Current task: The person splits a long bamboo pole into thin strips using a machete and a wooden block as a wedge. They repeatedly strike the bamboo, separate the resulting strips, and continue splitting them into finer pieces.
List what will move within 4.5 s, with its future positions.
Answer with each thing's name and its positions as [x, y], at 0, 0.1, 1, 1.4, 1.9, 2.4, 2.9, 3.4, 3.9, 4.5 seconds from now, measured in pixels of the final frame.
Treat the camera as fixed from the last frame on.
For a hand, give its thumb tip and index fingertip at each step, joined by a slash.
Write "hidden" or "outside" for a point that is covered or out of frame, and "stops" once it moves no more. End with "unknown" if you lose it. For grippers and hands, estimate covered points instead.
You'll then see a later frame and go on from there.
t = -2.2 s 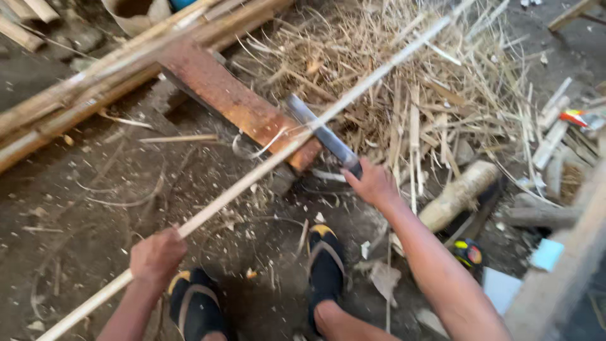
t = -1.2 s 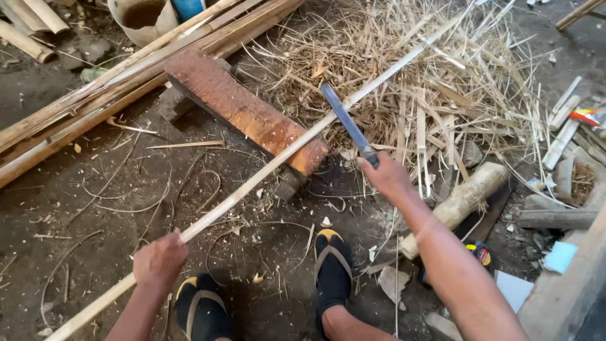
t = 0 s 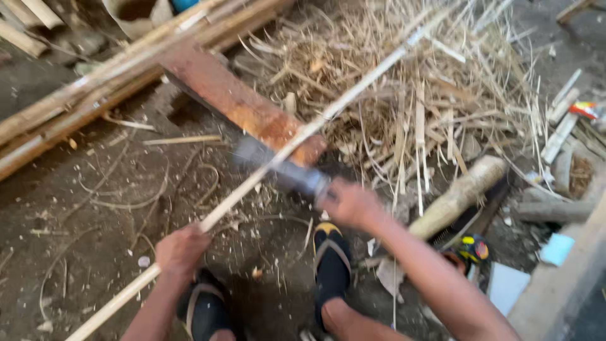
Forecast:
machete: [289, 174] [326, 147] [327, 139] [351, 131] [308, 159] [333, 141] [320, 146] [331, 145] [325, 157] [295, 165]
long bamboo strip: [263, 170] [280, 166] [266, 167] [271, 167] [275, 168] [281, 163] [274, 166] [281, 165] [277, 167] [276, 166]
left hand: [204, 231]/[201, 237] [196, 235]/[191, 243] [199, 237]/[194, 241] [152, 268]/[148, 263] [225, 217]/[217, 223] [188, 238]/[183, 239] [186, 241]/[184, 242] [214, 224]/[199, 223] [187, 236]/[181, 244] [242, 203]/[228, 204]
right hand: [323, 198]/[338, 194] [331, 186]/[347, 191] [336, 174]/[353, 171] [357, 170]/[369, 169] [327, 198]/[348, 192] [337, 175]/[351, 172] [327, 185]/[345, 185] [337, 184]/[346, 191] [340, 197]/[352, 200] [316, 202]/[333, 198]

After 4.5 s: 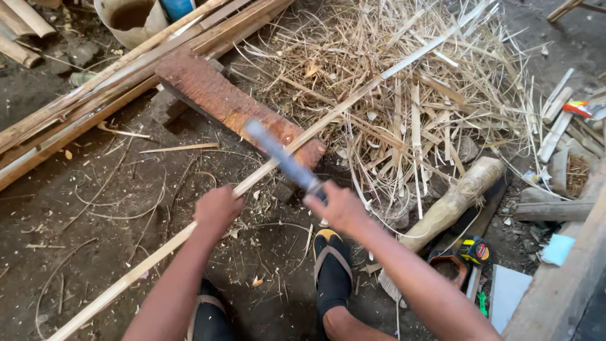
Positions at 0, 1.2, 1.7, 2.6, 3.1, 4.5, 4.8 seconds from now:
machete: [289, 165] [341, 141] [321, 134] [368, 136] [323, 150] [328, 146] [322, 144]
long bamboo strip: [270, 166] [269, 165] [259, 165] [272, 170] [250, 175] [234, 187] [231, 185]
left hand: [236, 203]/[223, 204] [150, 251]/[141, 256] [206, 209]/[203, 217] [122, 278]/[107, 277] [200, 214]/[198, 219] [198, 214]/[192, 224] [171, 224]/[170, 231]
right hand: [310, 202]/[328, 197] [347, 170]/[363, 169] [325, 182]/[344, 176] [368, 161]/[377, 171] [334, 191]/[354, 190] [340, 191]/[361, 182] [347, 184]/[347, 196]

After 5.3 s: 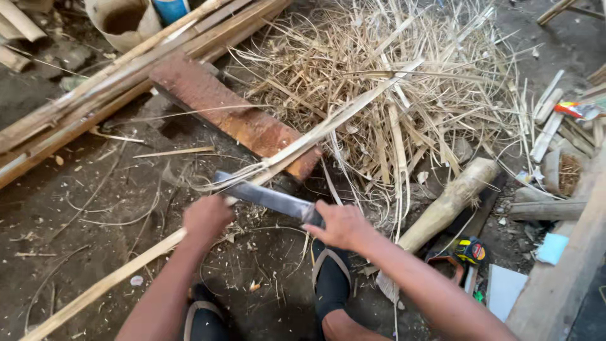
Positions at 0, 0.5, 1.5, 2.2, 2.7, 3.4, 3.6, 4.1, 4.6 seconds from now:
machete: [275, 201] [336, 138] [332, 136] [348, 139] [406, 128] [338, 161] [329, 162] [365, 152] [370, 162]
long bamboo strip: [227, 197] [214, 195] [209, 204] [204, 216] [203, 225] [202, 217] stops
bunch of peeled bamboo slivers: [284, 154] [284, 154] [284, 154] [284, 154] [284, 154] [207, 149] [217, 129] [311, 151] [322, 151]
left hand: [221, 207]/[215, 209] [183, 222]/[181, 226] [174, 240]/[163, 239] [172, 246]/[168, 254] [165, 263]/[148, 265] [228, 132]/[220, 136] [221, 119]/[217, 117] [343, 154]/[308, 137] [338, 135]/[304, 110]
right hand: [315, 208]/[330, 201] [346, 181]/[359, 178] [343, 180]/[359, 183] [348, 177]/[361, 171] [400, 156]/[410, 172] [333, 190]/[336, 202] [318, 184]/[323, 188] [346, 177]/[348, 187] [348, 187]/[348, 198]

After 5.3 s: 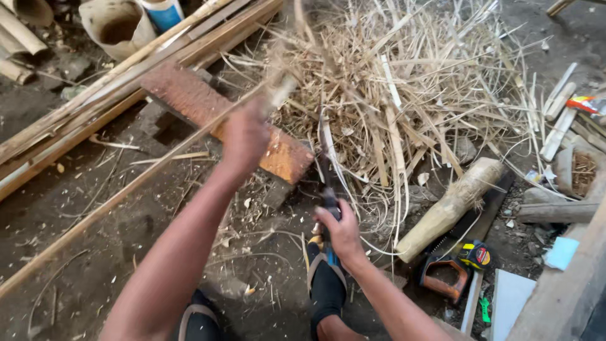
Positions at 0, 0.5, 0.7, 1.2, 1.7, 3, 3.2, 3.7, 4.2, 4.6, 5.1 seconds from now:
machete: [327, 175] [346, 126] [306, 169] [344, 174] [355, 133] [327, 144] [318, 144] [269, 145] [288, 147] [272, 160] [231, 203]
long bamboo strip: [147, 175] [138, 178] [138, 178] [138, 178] [154, 168] [188, 188] [152, 185] [181, 176] [179, 186] [236, 123] [246, 115]
bunch of peeled bamboo slivers: [258, 118] [279, 157] [244, 182] [354, 111] hidden hidden hidden hidden hidden hidden hidden
left hand: [254, 119]/[261, 109] [265, 169]/[263, 170] [262, 169]/[259, 172] [333, 147]/[360, 107] [172, 192]/[162, 166] [205, 190]/[207, 185] [232, 176]/[213, 153] [180, 195]/[179, 203] [128, 235]/[112, 215] [221, 188]/[221, 179] [204, 228]/[198, 237]
right hand: [320, 206]/[323, 205] [333, 204]/[336, 197] [318, 205]/[324, 208] [347, 182]/[349, 189] [360, 152]/[363, 164] [326, 167]/[324, 174] [313, 183]/[316, 186] [288, 197]/[304, 181] [302, 194]/[318, 177] [297, 204]/[307, 186] [271, 218]/[291, 207]

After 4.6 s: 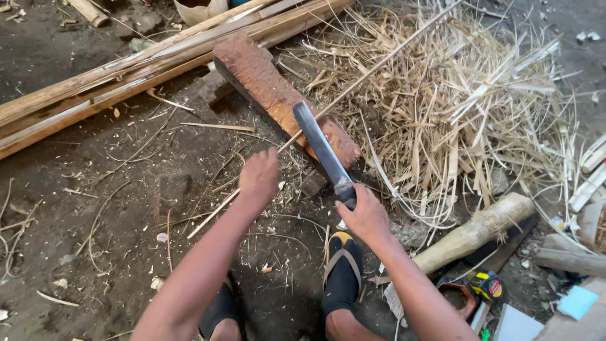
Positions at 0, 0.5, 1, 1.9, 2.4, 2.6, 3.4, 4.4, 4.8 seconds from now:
machete: [325, 155] [281, 186] [303, 159] [291, 173] [259, 202] [272, 186] [315, 142] [282, 188] [301, 173]
long bamboo strip: [324, 112] [329, 108] [348, 102] [333, 115] [346, 103] [349, 96] [343, 97] [377, 108] [350, 122]
left hand: [268, 171]/[270, 163] [243, 205]/[234, 212] [221, 213]/[214, 220] [177, 227]/[169, 234] [207, 216]/[192, 230] [218, 209]/[206, 222] [168, 232]/[157, 250] [235, 187]/[222, 194] [189, 212]/[178, 219]
right hand: [339, 202]/[352, 188] [317, 209]/[334, 204] [326, 203]/[342, 197] [328, 194]/[341, 185] [294, 230]/[310, 224] [300, 217]/[320, 211] [340, 172]/[353, 164] [314, 211]/[329, 202] [337, 196]/[352, 190]

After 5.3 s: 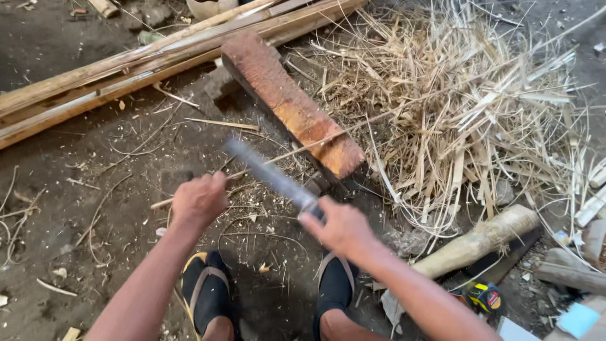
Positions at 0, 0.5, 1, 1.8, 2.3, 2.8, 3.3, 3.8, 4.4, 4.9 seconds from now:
machete: [276, 180] [336, 144] [385, 125] [369, 133] [324, 156] [344, 138] [359, 126] [279, 197] [399, 118] [277, 198]
long bamboo strip: [369, 121] [357, 120] [334, 132] [305, 150] [288, 159] [291, 163] [282, 155] [277, 166] [266, 167] [284, 164]
left hand: [211, 186]/[208, 190] [202, 194]/[195, 198] [170, 211]/[161, 214] [301, 148]/[297, 159] [215, 207]/[209, 208] [237, 204]/[231, 221] [206, 201]/[196, 211] [224, 195]/[222, 198] [153, 235]/[138, 241] [246, 199]/[236, 205]
right hand: [309, 213]/[326, 209] [344, 190]/[359, 186] [377, 162]/[388, 167] [371, 165]/[383, 169] [337, 192]/[352, 189] [353, 172]/[369, 173] [371, 164]/[383, 165] [319, 216]/[331, 207] [395, 149]/[410, 154] [310, 221]/[326, 208]

